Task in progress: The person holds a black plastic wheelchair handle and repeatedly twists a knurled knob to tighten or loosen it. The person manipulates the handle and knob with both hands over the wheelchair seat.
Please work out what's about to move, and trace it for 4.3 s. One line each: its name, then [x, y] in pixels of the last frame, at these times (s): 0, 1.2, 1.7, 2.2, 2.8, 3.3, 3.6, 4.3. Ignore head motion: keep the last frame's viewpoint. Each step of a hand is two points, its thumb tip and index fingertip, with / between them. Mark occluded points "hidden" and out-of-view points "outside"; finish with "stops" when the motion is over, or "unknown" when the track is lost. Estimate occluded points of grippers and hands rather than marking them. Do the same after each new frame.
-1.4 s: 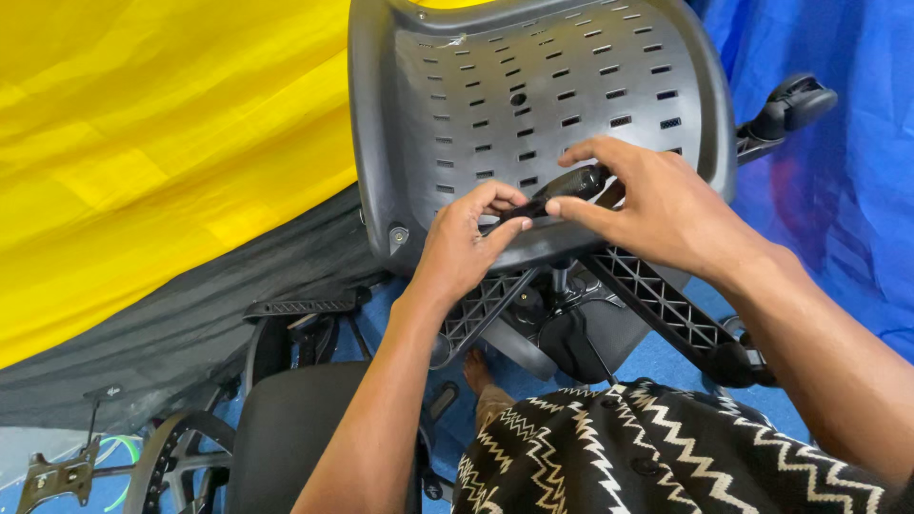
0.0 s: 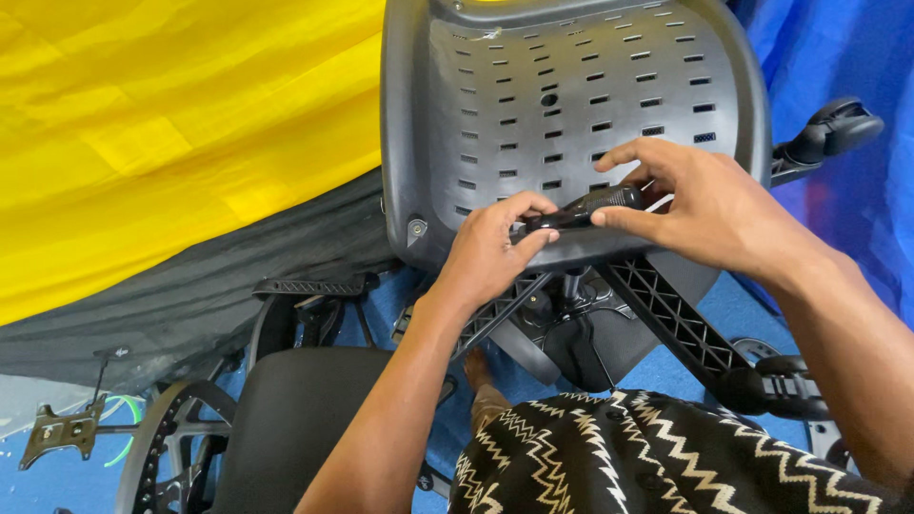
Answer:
black-handled screwdriver: [571, 216] [556, 202] [560, 210] [559, 212] [565, 217] [560, 216] [561, 199] [564, 215]
left hand: [555, 238]/[549, 212] [546, 228]/[542, 194] [559, 234]/[558, 195] [567, 230]/[568, 197] [577, 231]/[568, 201] [573, 237]/[562, 201] [567, 215]/[566, 209] [585, 228]/[570, 196]
right hand: [595, 215]/[595, 161] [597, 187]/[626, 202] [615, 191]/[615, 188] [609, 192]/[642, 217] [612, 182]/[622, 206] [615, 197]/[618, 195] [611, 202]/[609, 166] [613, 185]/[618, 200]

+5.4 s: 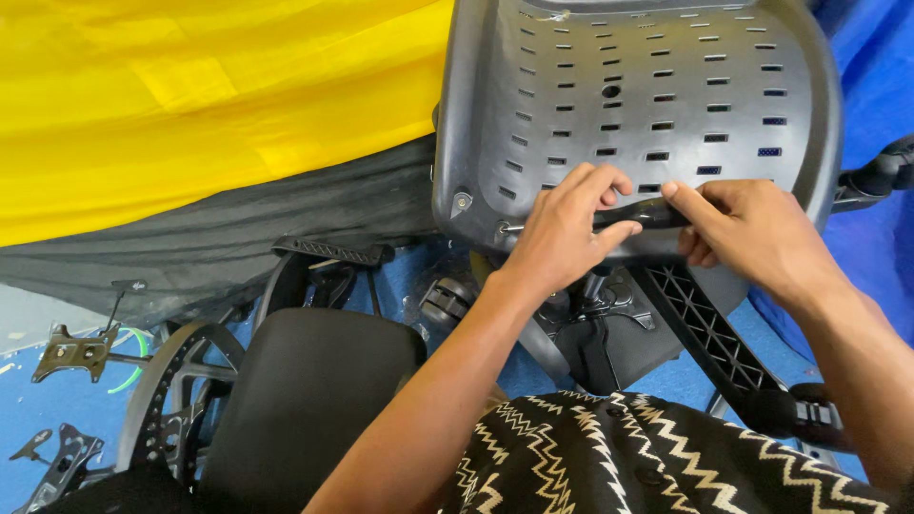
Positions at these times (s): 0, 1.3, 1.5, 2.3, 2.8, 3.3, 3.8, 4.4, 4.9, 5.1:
left hand: [635, 233]/[621, 195] [637, 234]/[628, 199] [630, 231]/[623, 211] [639, 243]/[629, 204] [635, 240]/[628, 190] [629, 234]/[636, 197] [619, 218]/[620, 198] [615, 226]/[617, 203] [616, 226]/[614, 207] [613, 230]/[611, 213]
right hand: [668, 190]/[683, 234] [679, 200]/[674, 203] [674, 220]/[662, 197] [670, 197]/[678, 228] [674, 187]/[673, 195] [675, 213]/[670, 203] [672, 218]/[668, 182] [662, 206]/[667, 201] [654, 218]/[660, 201] [662, 221]/[669, 199]

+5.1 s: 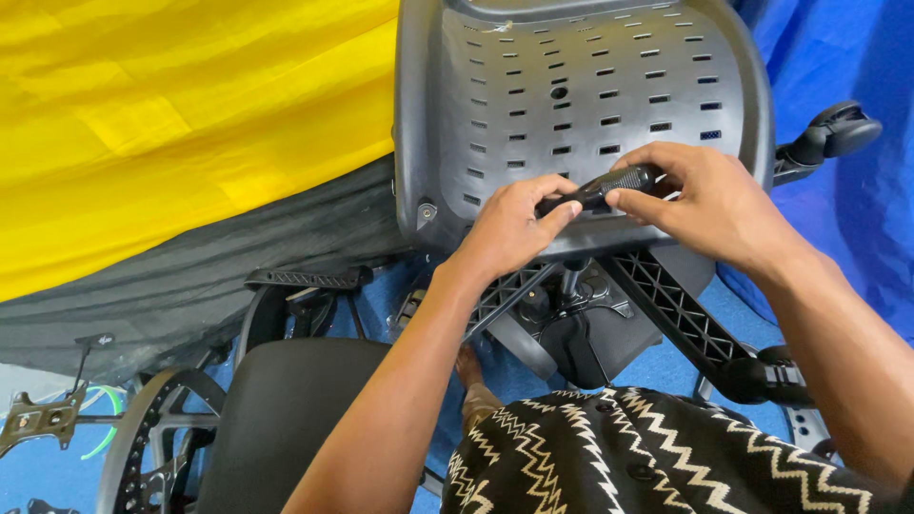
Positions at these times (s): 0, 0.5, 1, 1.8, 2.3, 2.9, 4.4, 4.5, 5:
left hand: [575, 214]/[572, 199] [570, 205]/[568, 191] [581, 215]/[580, 181] [592, 208]/[583, 186] [583, 204]/[580, 190] [581, 198]/[579, 183] [594, 215]/[588, 179] [593, 214]/[589, 184] [606, 222]/[598, 186]
right hand: [618, 200]/[623, 180] [621, 202]/[615, 168] [620, 194]/[627, 173] [632, 197]/[627, 175] [628, 195]/[629, 159] [627, 197]/[625, 167] [628, 177]/[637, 198] [625, 190]/[630, 174] [632, 172]/[631, 191]

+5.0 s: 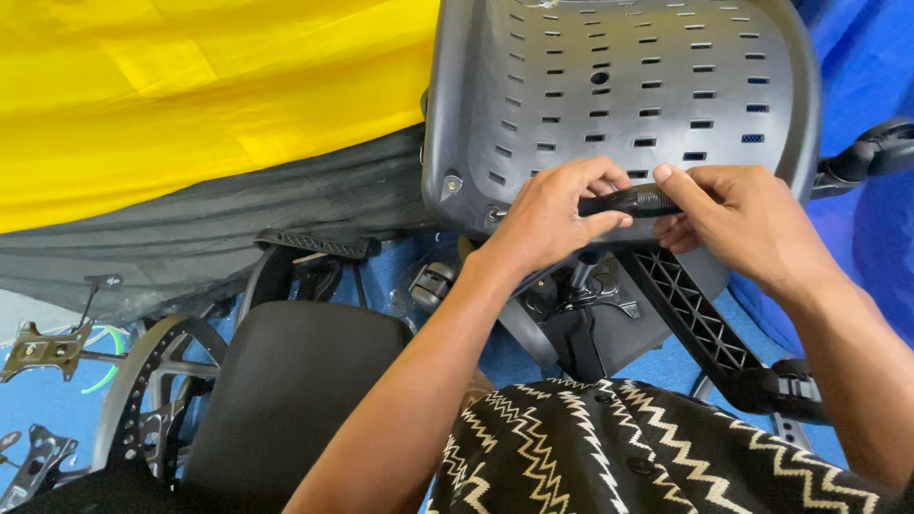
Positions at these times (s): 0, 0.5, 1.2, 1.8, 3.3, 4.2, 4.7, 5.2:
black-handled screwdriver: [603, 204] [605, 195] [606, 204] [605, 200] [605, 185] [613, 188] [617, 182] [615, 192]
left hand: [630, 224]/[626, 186] [627, 224]/[625, 172] [634, 224]/[630, 171] [626, 224]/[621, 176] [621, 189]/[624, 173] [633, 217]/[633, 154] [635, 186]/[641, 162] [623, 204]/[625, 181]
right hand: [662, 176]/[657, 196] [661, 171]/[660, 185] [656, 172]/[657, 203] [655, 161]/[656, 199] [669, 189]/[663, 156] [668, 166]/[669, 185] [668, 193]/[663, 164] [668, 192]/[659, 152]

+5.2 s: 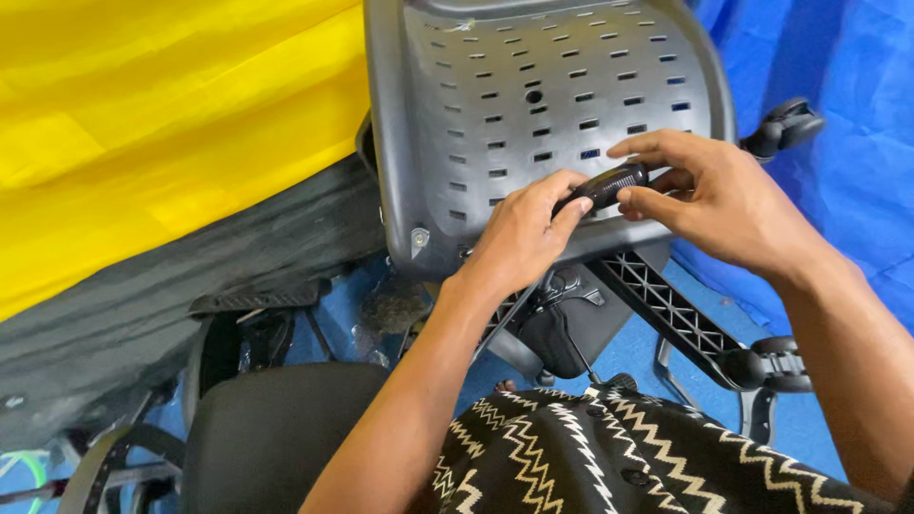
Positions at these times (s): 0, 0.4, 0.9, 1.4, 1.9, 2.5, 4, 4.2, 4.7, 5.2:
black-handled screwdriver: [576, 198] [570, 219] [574, 220] [573, 216] [569, 212] [560, 198] [559, 234] [554, 226] [560, 242] [557, 235]
left hand: [583, 209]/[584, 186] [594, 232]/[585, 189] [590, 235]/[588, 178] [589, 220]/[598, 198] [580, 212]/[588, 208] [566, 199]/[578, 211] [591, 270]/[594, 208] [582, 244]/[588, 217] [597, 260]/[590, 220] [584, 262]/[586, 204]
right hand: [627, 197]/[615, 157] [618, 185]/[629, 208] [618, 187]/[627, 202] [606, 201]/[609, 195] [595, 211]/[596, 194] [612, 202]/[615, 164] [615, 206]/[622, 247] [603, 219]/[606, 219] [611, 213]/[623, 256] [608, 204]/[622, 249]

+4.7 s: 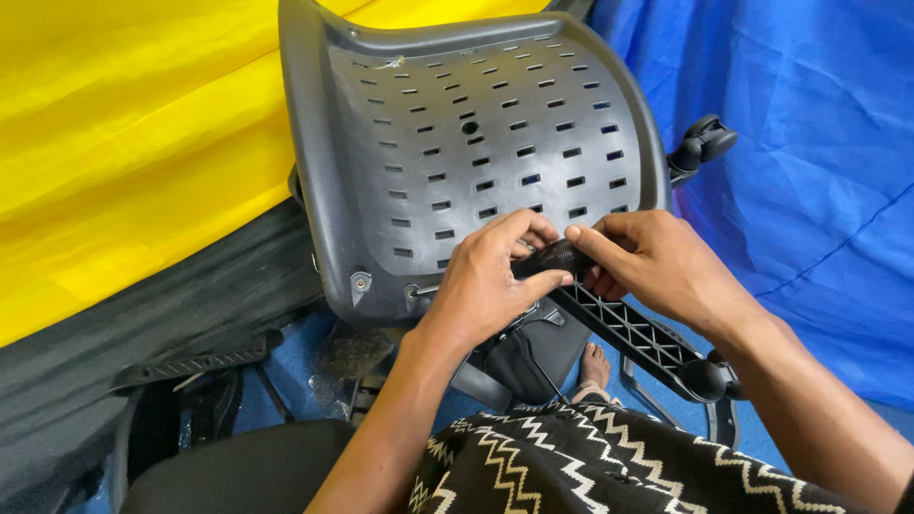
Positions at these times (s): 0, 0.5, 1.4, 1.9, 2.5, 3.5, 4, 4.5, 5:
black-handled screwdriver: [527, 266] [523, 260] [517, 249] [518, 266] [516, 248] [516, 267] [513, 259] [517, 252] [505, 232]
left hand: [568, 277]/[552, 240] [556, 281]/[545, 227] [542, 252]/[542, 234] [559, 276]/[554, 241] [547, 262]/[535, 218] [543, 287]/[538, 240] [544, 282]/[536, 219] [539, 257]/[543, 229] [522, 238]/[524, 219]
right hand: [568, 230]/[584, 267] [564, 223]/[582, 261] [563, 255]/[561, 221] [565, 242]/[578, 266] [565, 240]/[566, 250] [564, 242]/[579, 280] [562, 237]/[579, 272] [564, 235]/[556, 226] [552, 241]/[531, 183]

